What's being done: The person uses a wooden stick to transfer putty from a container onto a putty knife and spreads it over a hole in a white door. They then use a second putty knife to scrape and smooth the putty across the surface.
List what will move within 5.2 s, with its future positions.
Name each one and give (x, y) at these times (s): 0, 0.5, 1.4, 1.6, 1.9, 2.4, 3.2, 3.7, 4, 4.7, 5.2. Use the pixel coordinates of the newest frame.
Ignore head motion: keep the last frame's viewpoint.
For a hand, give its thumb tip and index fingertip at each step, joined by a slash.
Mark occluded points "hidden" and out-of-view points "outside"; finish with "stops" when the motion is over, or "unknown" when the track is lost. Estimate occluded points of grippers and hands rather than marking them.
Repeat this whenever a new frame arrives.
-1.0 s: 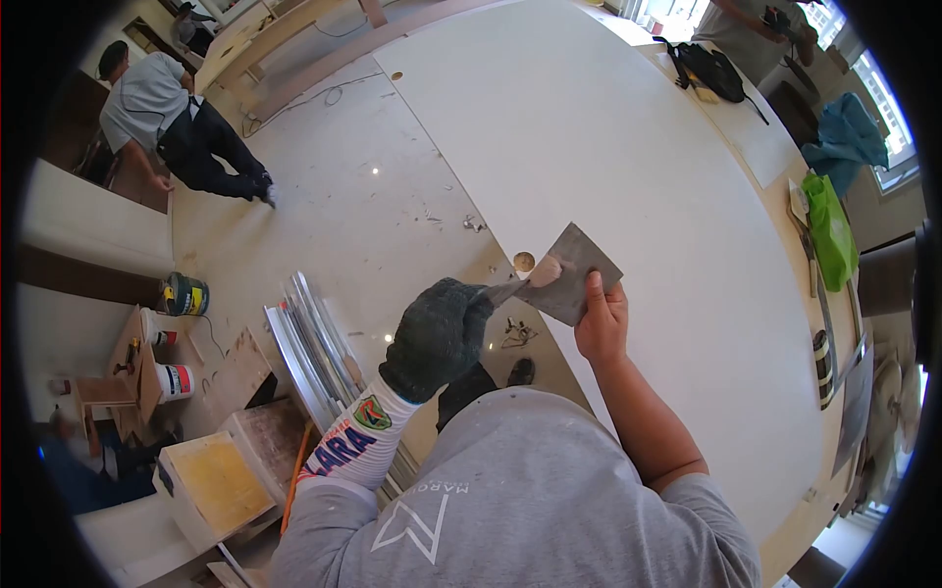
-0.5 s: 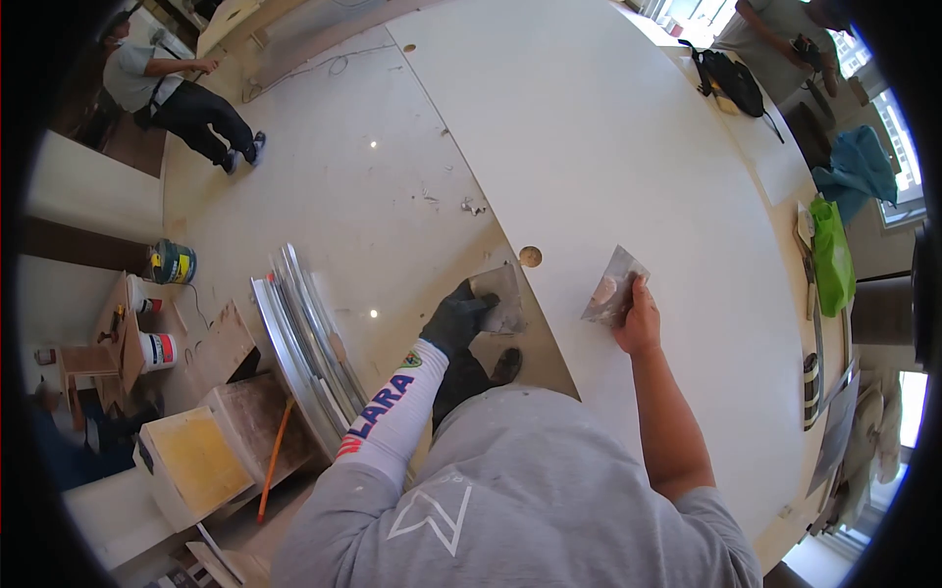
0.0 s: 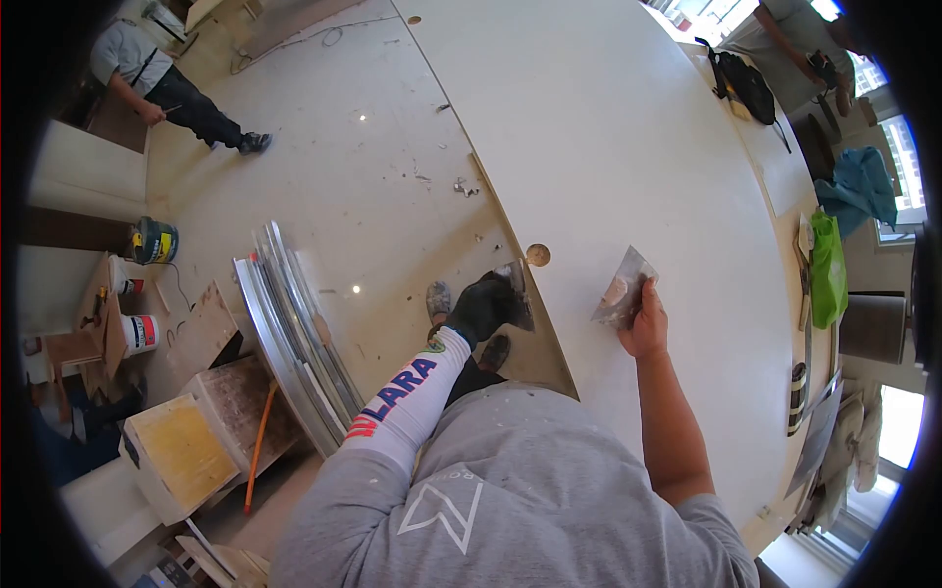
metal scraper with pink putty: (624, 288) (625, 289) (625, 290) (626, 288) (626, 290) (604, 297) (589, 312) (604, 303) (605, 305) (609, 305) (614, 308)
plain metal scraper: (514, 295) (520, 293) (518, 288) (509, 294) (514, 303) (527, 293) (524, 284) (492, 289) (508, 290) (492, 283) (516, 295)
left hand: (509, 298)/(515, 289) (513, 298)/(519, 289) (508, 294)/(513, 286) (501, 299)/(503, 290) (503, 306)/(505, 299) (522, 281)/(511, 242) (522, 284)/(510, 245) (493, 281)/(483, 266) (503, 289)/(505, 280) (483, 288)/(488, 272) (509, 286)/(517, 282)
right hand: (653, 280)/(626, 272) (653, 279)/(627, 272) (655, 279)/(628, 271) (654, 280)/(627, 274) (654, 281)/(627, 273) (630, 287)/(608, 283) (614, 299)/(590, 297) (625, 293)/(606, 289) (624, 294)/(606, 291) (627, 296)/(609, 292) (634, 296)/(614, 289)

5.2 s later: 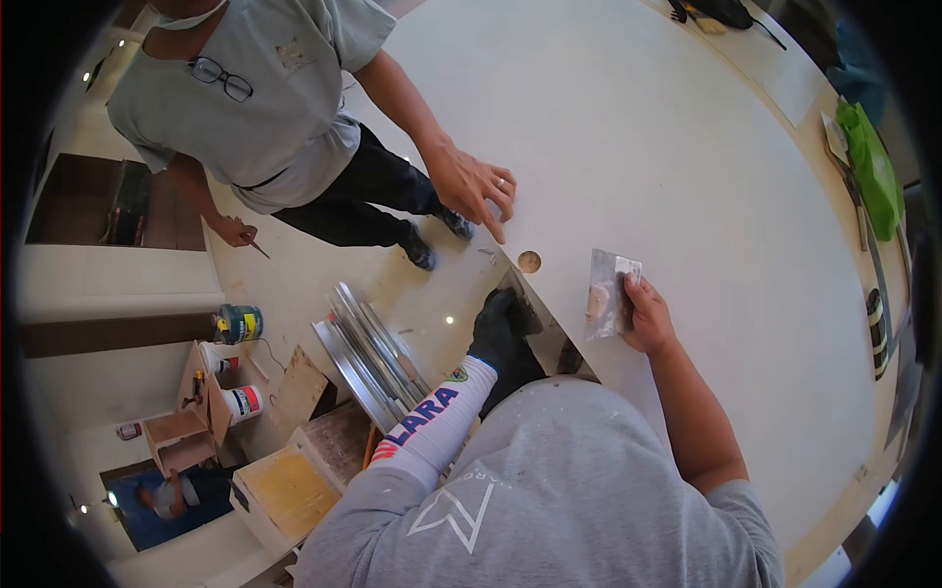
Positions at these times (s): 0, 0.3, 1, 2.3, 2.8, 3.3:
plain metal scraper: (521, 304) (526, 302) (470, 293) (494, 272) (509, 273) (508, 272)
left hand: (510, 298)/(520, 292) (518, 299)/(522, 292) (475, 280)/(458, 252) (503, 251)/(491, 214) (513, 263)/(499, 243) (514, 264)/(499, 245)

